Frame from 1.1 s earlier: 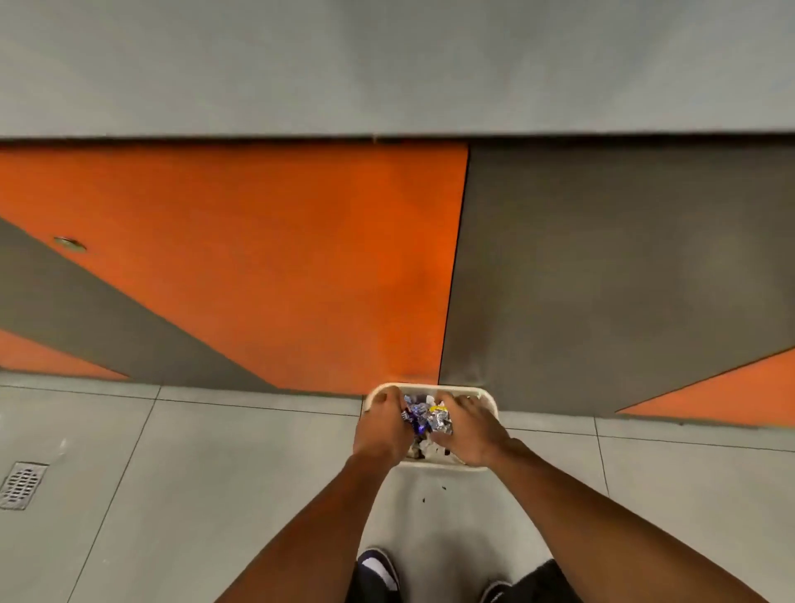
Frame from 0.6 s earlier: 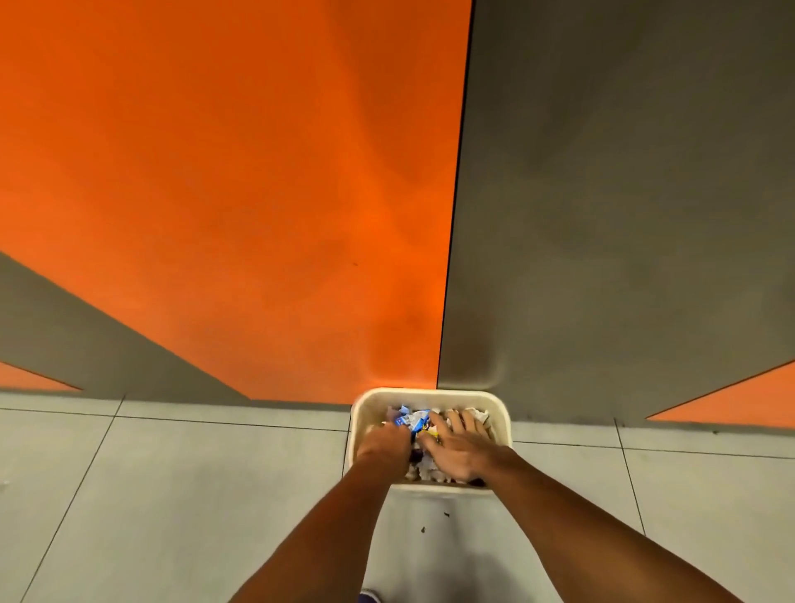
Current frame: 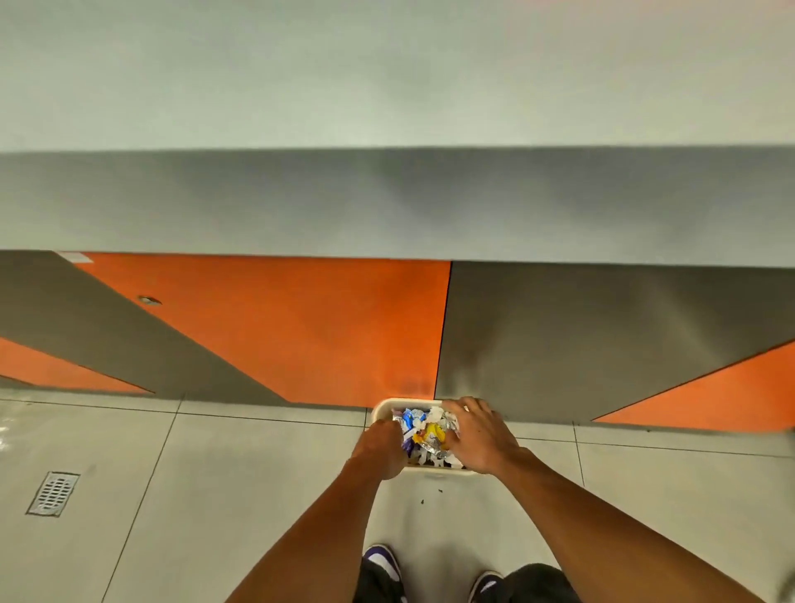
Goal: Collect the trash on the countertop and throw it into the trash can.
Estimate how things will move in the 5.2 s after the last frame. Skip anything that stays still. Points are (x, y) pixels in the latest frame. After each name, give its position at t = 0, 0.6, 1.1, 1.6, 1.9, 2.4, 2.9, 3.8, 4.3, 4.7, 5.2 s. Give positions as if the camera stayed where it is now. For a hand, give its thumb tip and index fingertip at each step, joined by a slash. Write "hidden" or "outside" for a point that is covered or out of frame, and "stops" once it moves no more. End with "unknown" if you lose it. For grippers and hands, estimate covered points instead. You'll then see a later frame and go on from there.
clear plastic bag: hidden outside outside outside outside outside (555, 365) (433, 418) (423, 431) (420, 429) (428, 422)
left hand: (402, 450)/(398, 436) (442, 279)/(459, 260) outside outside outside outside (494, 415)/(548, 382) (437, 437)/(429, 427) (415, 436)/(413, 430) (417, 442)/(413, 422) (428, 453)/(409, 405)
right hand: (446, 428)/(444, 397) (556, 259)/(517, 243) outside outside outside outside (593, 441)/(547, 370) (441, 420)/(437, 406) (428, 445)/(422, 429) (430, 432)/(420, 420) (440, 429)/(436, 396)

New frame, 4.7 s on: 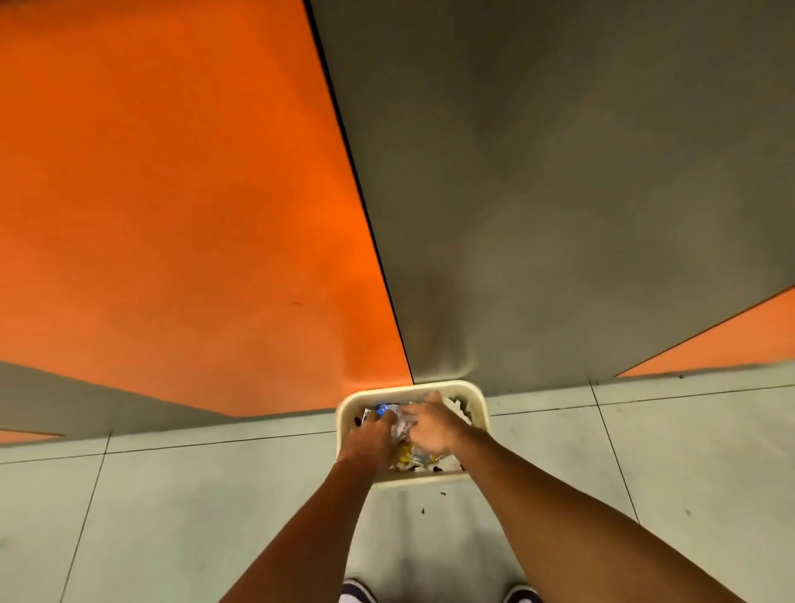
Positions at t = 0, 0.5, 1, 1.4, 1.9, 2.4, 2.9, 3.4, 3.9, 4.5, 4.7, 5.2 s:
left hand: (400, 446)/(393, 419) (411, 462)/(379, 399) (417, 473)/(343, 393) unknown
right hand: (414, 429)/(401, 414) (423, 427)/(413, 382) (451, 448)/(463, 400) (590, 348)/(485, 272) unknown

